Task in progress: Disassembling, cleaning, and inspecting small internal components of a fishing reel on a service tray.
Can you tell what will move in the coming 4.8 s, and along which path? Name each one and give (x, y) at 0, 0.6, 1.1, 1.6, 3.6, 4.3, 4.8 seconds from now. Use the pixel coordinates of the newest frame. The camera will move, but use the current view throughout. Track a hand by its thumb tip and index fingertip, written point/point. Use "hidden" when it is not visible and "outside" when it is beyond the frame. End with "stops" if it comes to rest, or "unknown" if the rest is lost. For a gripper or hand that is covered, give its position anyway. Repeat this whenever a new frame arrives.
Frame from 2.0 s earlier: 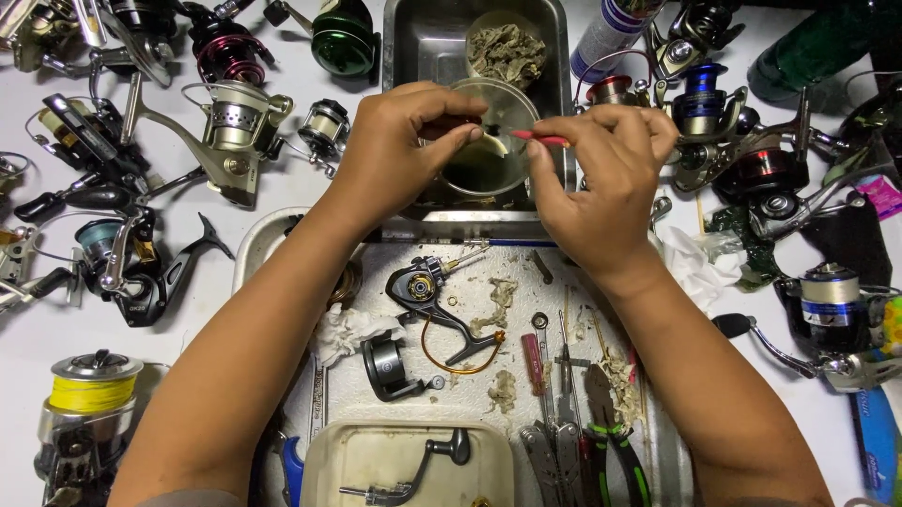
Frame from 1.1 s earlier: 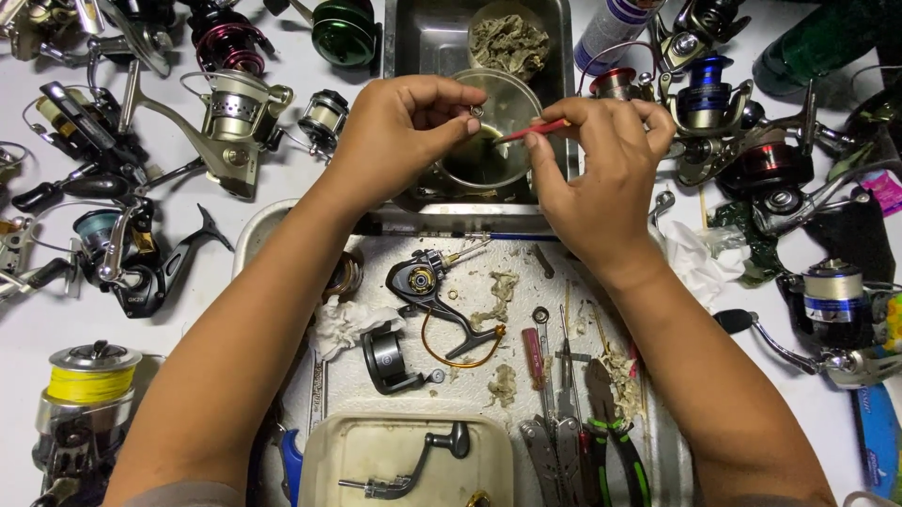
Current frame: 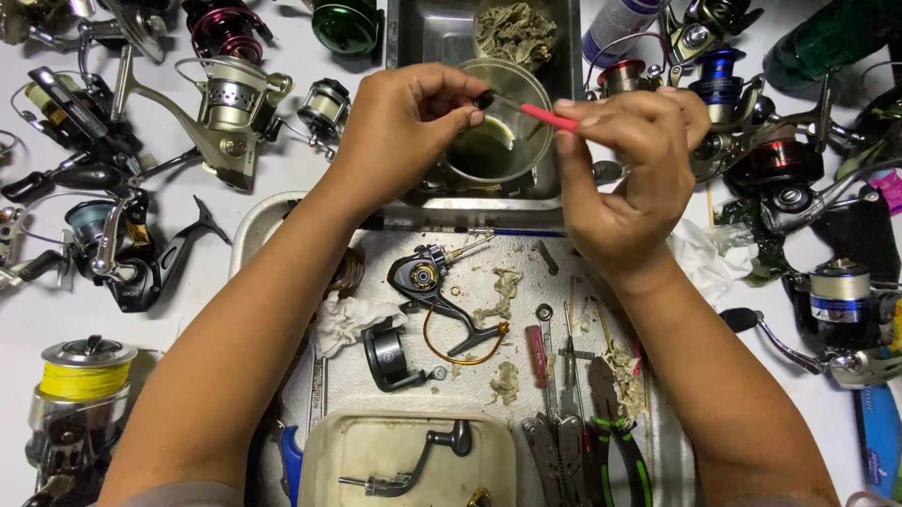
small red-handled brush: (536, 113) (552, 113) (548, 119) (547, 120) (523, 147) stops
tiny metal roller bushing: (476, 104) (481, 101) (485, 109) (487, 109) hidden hidden (481, 72)
small dark sandpaper strip: (548, 258) (548, 258) (548, 258) (548, 258) (547, 262) (540, 208) (533, 151)
left hand: (484, 117)/(488, 93) (484, 112)/(490, 91) (491, 127)/(488, 93) (491, 128)/(490, 94) (489, 90)/(467, 94) (501, 85)/(497, 90) (482, 80)/(485, 68)
right hand: (566, 131)/(584, 134) (577, 132)/(594, 132) (569, 131)/(582, 127) (566, 129)/(581, 130) (563, 257)/(574, 268) (556, 239)/(561, 239) (542, 157)/(526, 138)

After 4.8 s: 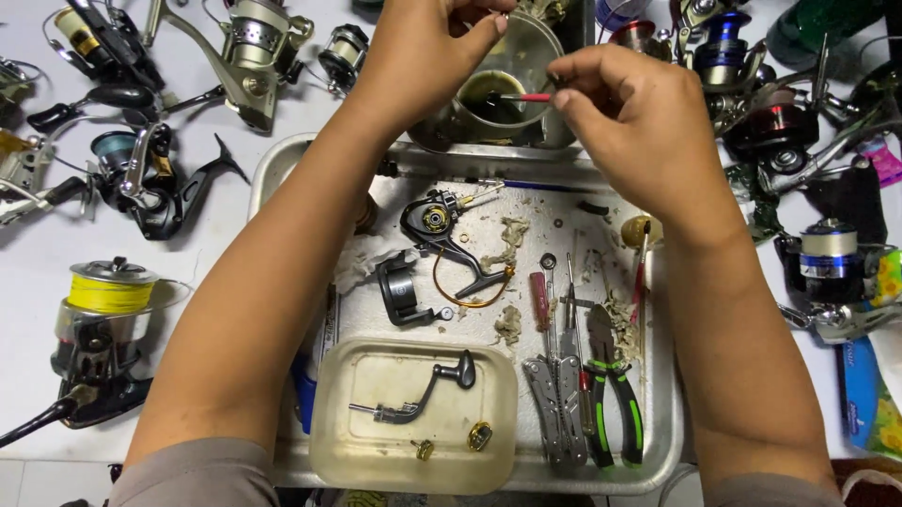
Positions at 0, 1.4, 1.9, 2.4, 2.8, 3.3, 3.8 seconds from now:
tiny metal roller bushing: (503, 14) (497, 47) (495, 57) (490, 66) (513, 33) (505, 51) (519, 46)
small dark sandpaper strip: (554, 79) hidden hidden hidden outside (533, 21) (529, 40)
black and gold reel body: (437, 224) (446, 222) (478, 275) (471, 280) stops
left hand: (504, 21)/(508, 10) (491, 52)/(502, 41) (489, 64)/(500, 48) (487, 75)/(495, 60) (506, 45)/(518, 31) (494, 60)/(505, 39) (506, 63)/(517, 36)
right hand: (560, 92)/(546, 73) (470, 277)/(480, 275) (505, 322)/(511, 322) (509, 277)/(502, 274) outside (541, 43)/(538, 16) (524, 54)/(525, 40)

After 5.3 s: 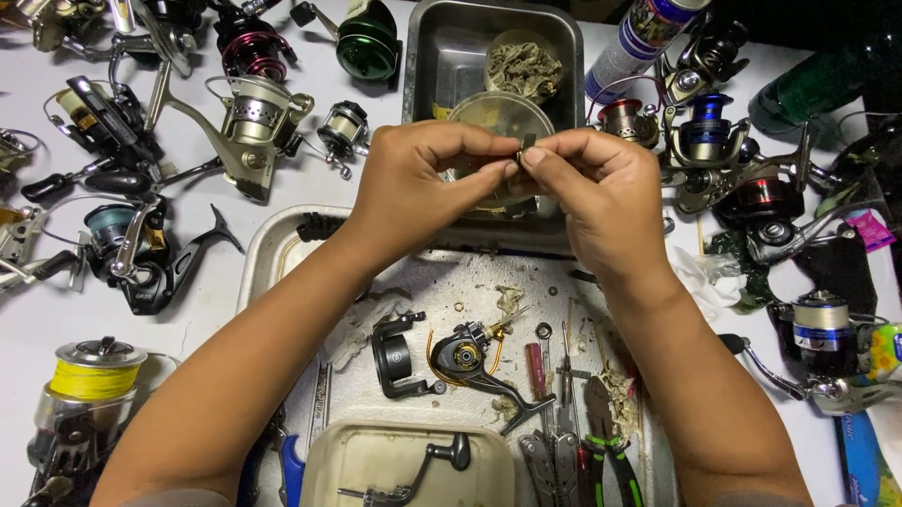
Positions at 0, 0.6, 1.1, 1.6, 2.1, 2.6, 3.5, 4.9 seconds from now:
left hand: (507, 164)/(515, 147) (503, 166)/(512, 147) (504, 169)/(510, 156) (507, 172)/(517, 159) (514, 150)/(517, 141) (509, 155)/(520, 147) (513, 152)/(518, 144) (521, 150)/(521, 134)

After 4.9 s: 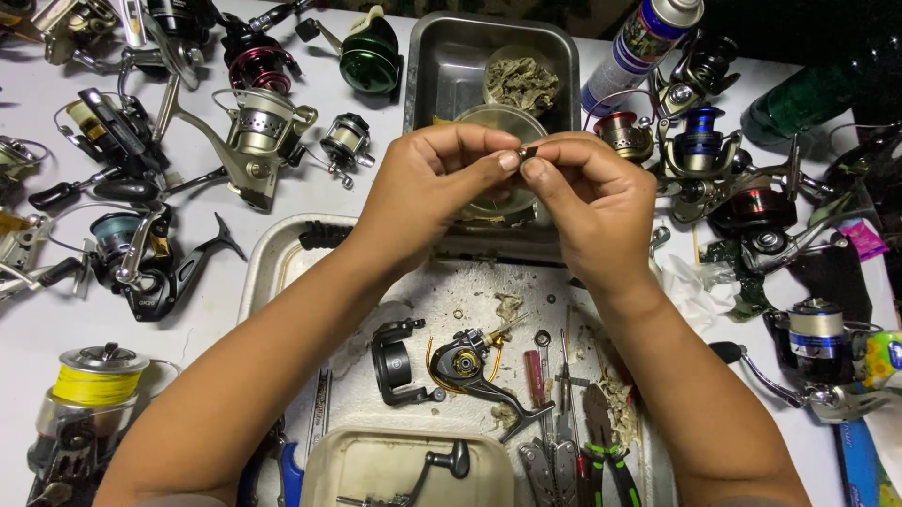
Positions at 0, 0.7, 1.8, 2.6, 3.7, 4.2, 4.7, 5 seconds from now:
left hand: (518, 160)/(519, 146) (500, 165)/(517, 158) (499, 170)/(516, 164) (515, 160)/(523, 150) (509, 160)/(522, 151) (518, 160)/(526, 149) (517, 175)/(526, 158) (512, 168)/(519, 158)

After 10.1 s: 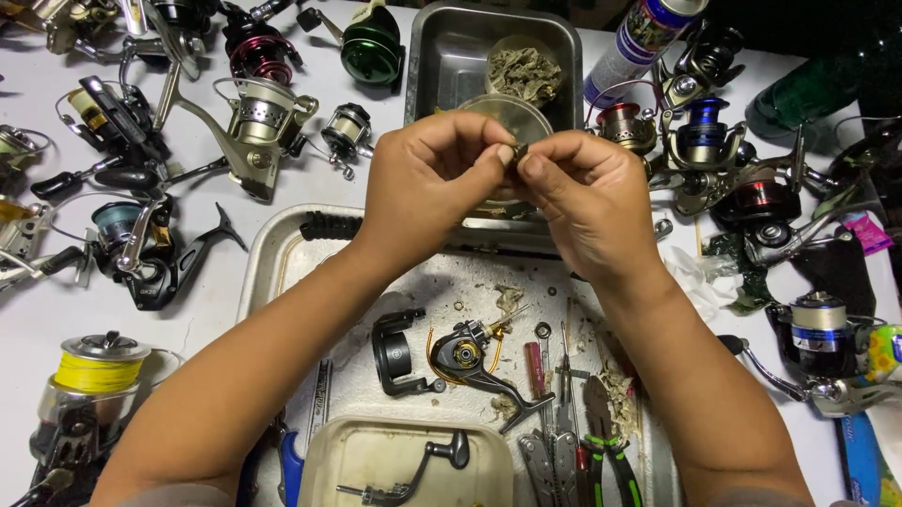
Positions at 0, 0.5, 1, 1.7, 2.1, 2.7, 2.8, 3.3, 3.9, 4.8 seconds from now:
small dark sandpaper strip: (521, 149) (523, 145) (526, 137) (525, 141) (536, 134) (530, 144) (529, 147) (527, 156) (526, 165) hidden
left hand: (511, 157)/(516, 152) (507, 150)/(511, 145) (502, 141)/(505, 136) (514, 153)/(519, 134) (516, 153)/(525, 135) (520, 157)/(524, 144) (519, 164)/(525, 149) (516, 170)/(519, 156) (510, 171)/(486, 112) (509, 164)/(475, 126)
right hand: (529, 165)/(525, 156) (530, 161)/(520, 156) (530, 155)/(526, 145) (533, 155)/(530, 149) (543, 148)/(539, 141) (537, 155)/(534, 149) (537, 158)/(534, 150) (535, 165)/(533, 157) (530, 173)/(537, 153) (516, 173)/(530, 160)

